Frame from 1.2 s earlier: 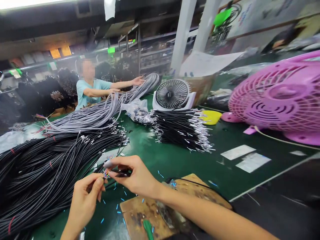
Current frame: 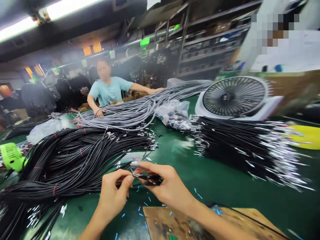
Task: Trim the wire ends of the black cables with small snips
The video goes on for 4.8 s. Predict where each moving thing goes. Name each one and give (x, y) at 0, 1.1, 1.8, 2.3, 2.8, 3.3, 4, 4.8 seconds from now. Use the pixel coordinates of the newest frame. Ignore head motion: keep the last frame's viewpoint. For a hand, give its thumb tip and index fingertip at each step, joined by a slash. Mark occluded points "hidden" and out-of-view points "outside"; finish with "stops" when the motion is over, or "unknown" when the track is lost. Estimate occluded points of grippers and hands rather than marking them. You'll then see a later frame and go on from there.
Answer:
small black snips: (151, 179) (160, 181) (160, 180) (160, 183) (162, 184) (158, 180) (156, 184) (167, 176)
left hand: (132, 175)/(135, 183) (132, 175)/(135, 178) (132, 175)/(138, 181) (131, 172)/(138, 183) (131, 173)/(138, 182) (131, 174)/(139, 187) (133, 175)/(139, 188) (128, 176)/(135, 181)
right hand: (141, 178)/(128, 168) (146, 175)/(135, 168) (145, 174)/(135, 169) (145, 177)/(134, 167) (148, 177)/(136, 170) (142, 177)/(134, 172) (150, 181)/(133, 170) (148, 165)/(141, 156)

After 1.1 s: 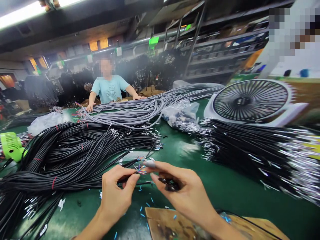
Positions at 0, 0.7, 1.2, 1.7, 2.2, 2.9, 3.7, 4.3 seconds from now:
small black snips: (169, 182) (168, 181) (168, 184) (170, 186) (166, 181) (163, 185) (177, 177) (147, 192)
left hand: (136, 174)/(139, 176) (136, 173)/(142, 180) (135, 171)/(141, 182) (135, 171)/(142, 181) (136, 172)/(142, 186) (138, 173)/(143, 187) (130, 174)/(137, 180) (118, 162)/(122, 164)
right hand: (152, 174)/(141, 167) (151, 173)/(140, 167) (151, 177)/(140, 165) (154, 176)/(142, 168) (148, 176)/(139, 171) (156, 181)/(138, 168) (156, 165)/(148, 154) (148, 189)/(136, 192)

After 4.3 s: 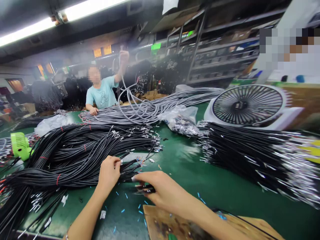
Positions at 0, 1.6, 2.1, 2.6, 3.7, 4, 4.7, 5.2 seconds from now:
small black snips: (146, 189) hidden (157, 168) (155, 168) (156, 172) (156, 168) (158, 178) (164, 163)
black cable with colored wire ends: (122, 163) (126, 156) (131, 164) (130, 164) (132, 168) (131, 167) (135, 170) (137, 173)
left hand: (119, 162)/(124, 163) (125, 157)/(126, 155) (132, 166)/(137, 166) (131, 167)/(138, 170) (132, 169)/(137, 171) (131, 165)/(136, 175) (132, 174)/(138, 170) (136, 175)/(141, 179)

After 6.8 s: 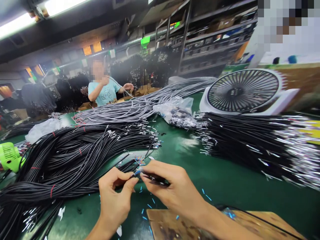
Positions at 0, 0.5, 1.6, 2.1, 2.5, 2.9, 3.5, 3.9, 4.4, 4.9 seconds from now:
small black snips: (157, 179) (160, 180) (160, 175) (167, 176) (159, 184) (160, 184) (161, 182) (161, 179) (163, 183) (167, 164)
black cable with colored wire ends: (134, 175) (137, 177) (134, 180) (129, 179) (128, 179) (129, 179) (129, 175) (135, 178) (138, 192) (135, 181)
left hand: (136, 176)/(136, 182) (137, 178)/(141, 190) (126, 177)/(136, 186) (123, 179)/(131, 183) (122, 180)/(131, 183) (125, 181)/(133, 183) (126, 176)/(133, 182) (132, 178)/(139, 183) (142, 189)/(143, 200) (141, 181)/(139, 189)
right hand: (144, 174)/(141, 182) (145, 173)/(143, 182) (143, 170)/(152, 189) (147, 171)/(138, 165) (139, 176)/(129, 178) (139, 175)/(131, 182) (140, 173)/(132, 175) (139, 176)/(144, 182) (143, 186)/(154, 202) (142, 170)/(158, 182)

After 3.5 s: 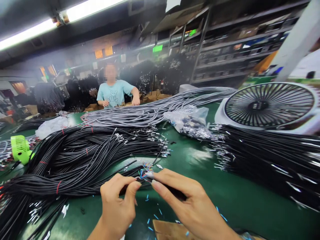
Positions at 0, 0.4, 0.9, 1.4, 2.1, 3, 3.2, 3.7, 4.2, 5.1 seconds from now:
small black snips: (174, 191) (174, 188) (177, 192) (182, 173) (171, 190) (175, 185) (175, 186) (180, 186) (185, 193) (182, 185)
black cable with colored wire ends: (138, 179) (144, 184) (148, 198) (145, 186) (144, 184) (145, 182) (146, 183) (147, 183) (143, 179) (147, 183)
left hand: (135, 180)/(142, 187) (142, 183)/(148, 189) (153, 196)/(151, 207) (151, 187)/(148, 196) (143, 184)/(140, 195) (147, 185)/(144, 191) (148, 185)/(145, 190) (151, 185)/(151, 193) (143, 180)/(145, 188) (146, 183)/(147, 190)
right hand: (151, 179)/(141, 180) (151, 182)/(154, 189) (155, 193)/(165, 211) (155, 176)/(170, 191) (151, 180)/(163, 195) (156, 176)/(161, 191) (159, 179)/(156, 188) (161, 180)/(157, 187) (161, 181)/(157, 186) (156, 175)/(158, 191)

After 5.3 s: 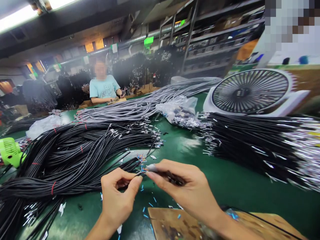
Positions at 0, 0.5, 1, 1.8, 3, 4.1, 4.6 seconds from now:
small black snips: (173, 178) (164, 200) (172, 180) (171, 184) (173, 192) (167, 184) (167, 184)
black cable with colored wire ends: (141, 174) (141, 175) (139, 174) (140, 176) (138, 177) (134, 179) (133, 178)
left hand: (138, 176)/(140, 184) (140, 176)/(142, 186) (138, 175)/(140, 182) (140, 177)/(141, 184) (137, 177)/(137, 181) (135, 177)/(136, 186) (131, 181)/(139, 184)
right hand: (148, 170)/(147, 176) (162, 180)/(145, 181) (152, 172)/(149, 170) (153, 175)/(144, 162) (152, 177)/(146, 176) (144, 174)/(133, 177) (144, 174)/(133, 179)

